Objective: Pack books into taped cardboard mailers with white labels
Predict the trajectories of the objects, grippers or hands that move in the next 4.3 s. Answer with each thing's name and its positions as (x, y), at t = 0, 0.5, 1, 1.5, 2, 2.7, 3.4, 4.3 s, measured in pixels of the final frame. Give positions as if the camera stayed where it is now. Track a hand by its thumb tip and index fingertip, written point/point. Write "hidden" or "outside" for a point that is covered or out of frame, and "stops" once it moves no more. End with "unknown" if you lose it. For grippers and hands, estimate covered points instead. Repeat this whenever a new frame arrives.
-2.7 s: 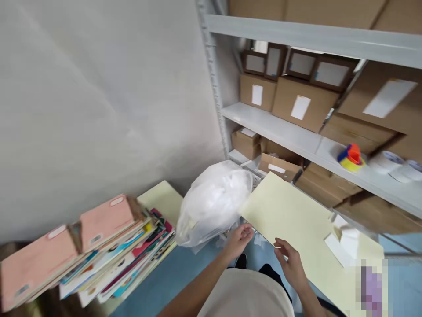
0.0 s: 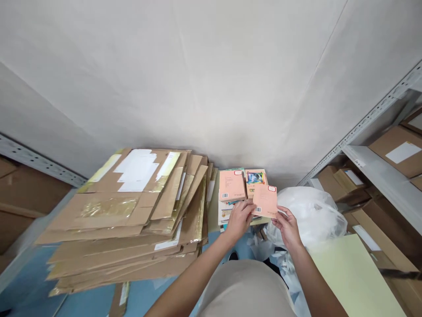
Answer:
small pink picture book: (265, 200) (313, 212) (383, 268) outside outside outside outside outside
left hand: (253, 212)/(258, 208) (314, 234)/(310, 219) (400, 260)/(373, 251) outside/(408, 288) outside/(404, 307) outside/(406, 306) outside outside/(413, 304)
right hand: (276, 212)/(278, 208) (326, 234)/(328, 230) (384, 298)/(377, 287) outside outside outside outside outside

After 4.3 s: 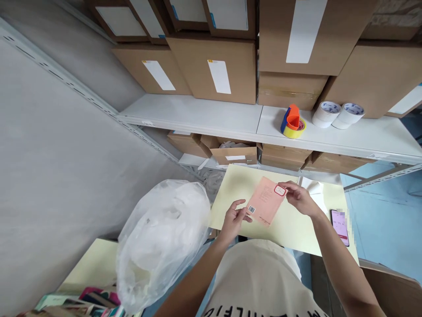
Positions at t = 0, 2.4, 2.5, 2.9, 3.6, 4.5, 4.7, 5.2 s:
small pink picture book: (266, 200) hidden (232, 198) (231, 198) (235, 179) stops

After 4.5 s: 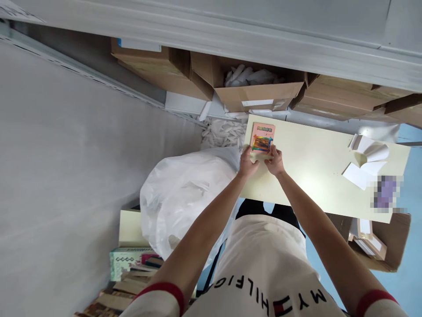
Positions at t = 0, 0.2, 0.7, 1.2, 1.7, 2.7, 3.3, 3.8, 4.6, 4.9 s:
orange and blue tape dispenser: outside outside outside outside (353, 169) (332, 174) (336, 175) stops
white foam wrapping sheet: hidden hidden hidden hidden hidden hidden hidden hidden (190, 222) (178, 244)
left hand: (259, 159)/(254, 146) (258, 162)/(253, 148) (398, 117)/(406, 90) outside (372, 192)/(356, 176) (345, 184)/(332, 176) (326, 200)/(313, 191) (268, 224)/(258, 208) (179, 234)/(187, 226) (167, 257)/(171, 246)
right hand: (264, 159)/(271, 145) (271, 165)/(280, 151) outside outside (369, 193)/(369, 179) (340, 188)/(340, 180) (347, 198)/(348, 188) (308, 197)/(303, 190) (206, 225)/(195, 226) (185, 235)/(181, 237)

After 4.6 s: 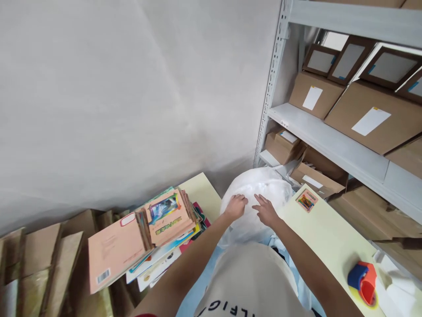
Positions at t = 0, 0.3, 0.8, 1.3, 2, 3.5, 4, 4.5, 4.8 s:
small pink picture book: (307, 200) (307, 200) (307, 200) (307, 200) (307, 200) (307, 200) (306, 199) (315, 209) (324, 243)
white foam wrapping sheet: (253, 204) (255, 202) (264, 198) (308, 207) (358, 241) (307, 238) (305, 230) stops
left hand: (243, 205)/(247, 206) (248, 203)/(251, 200) (246, 191)/(249, 192) (271, 191)/(276, 188) (304, 186)/(302, 186) (292, 235)/(298, 224) (300, 204)/(297, 197) (305, 210)/(307, 205) (313, 246)/(315, 237)
right hand: (259, 214)/(251, 209) (263, 200)/(257, 201) (292, 188)/(290, 188) (381, 213)/(381, 215) outside (317, 273)/(325, 262) (309, 210)/(311, 209) (321, 214)/(319, 214) (330, 252)/(329, 254)

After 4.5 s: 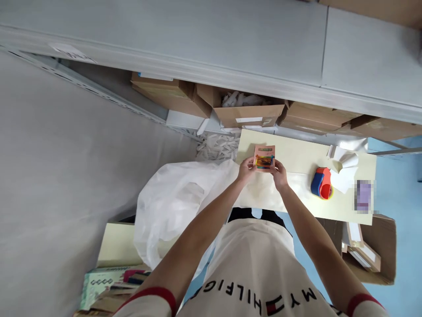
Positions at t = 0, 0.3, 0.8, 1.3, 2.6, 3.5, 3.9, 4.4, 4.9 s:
small pink picture book: (264, 158) (287, 184) (296, 190) (295, 190) (303, 194) (295, 192) (293, 190) (301, 192) (289, 189)
white foam wrapping sheet: (264, 187) (264, 187) (264, 187) (267, 185) (275, 188) (279, 186) (280, 186) (282, 187) (277, 186)
left hand: (256, 166)/(255, 158) (276, 192)/(275, 181) (287, 200)/(286, 186) (288, 204)/(288, 192) (297, 205)/(295, 193) unknown
right hand: (270, 165)/(270, 160) (290, 190)/(291, 188) (299, 197)/(299, 192) (298, 193)/(304, 188) (305, 204)/(308, 201) (296, 195)/(288, 188) (296, 198)/(296, 190) (295, 196)/(296, 189) (289, 196)/(291, 187)

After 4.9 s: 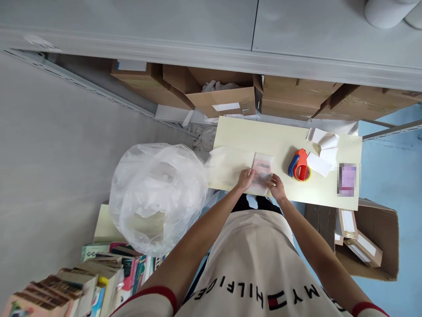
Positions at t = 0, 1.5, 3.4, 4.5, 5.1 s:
small pink picture book: (262, 173) (260, 174) (225, 130) (229, 138) (229, 138)
white foam wrapping sheet: (253, 172) (254, 174) (223, 131) (229, 140) (229, 140)
left hand: (255, 169)/(256, 176) (255, 173)/(255, 174) (222, 139)/(225, 140) (211, 238)/(208, 229) outside
right hand: (265, 181)/(270, 174) (265, 180)/(269, 172) (229, 148)/(232, 140) (227, 217)/(229, 208) outside/(187, 300)

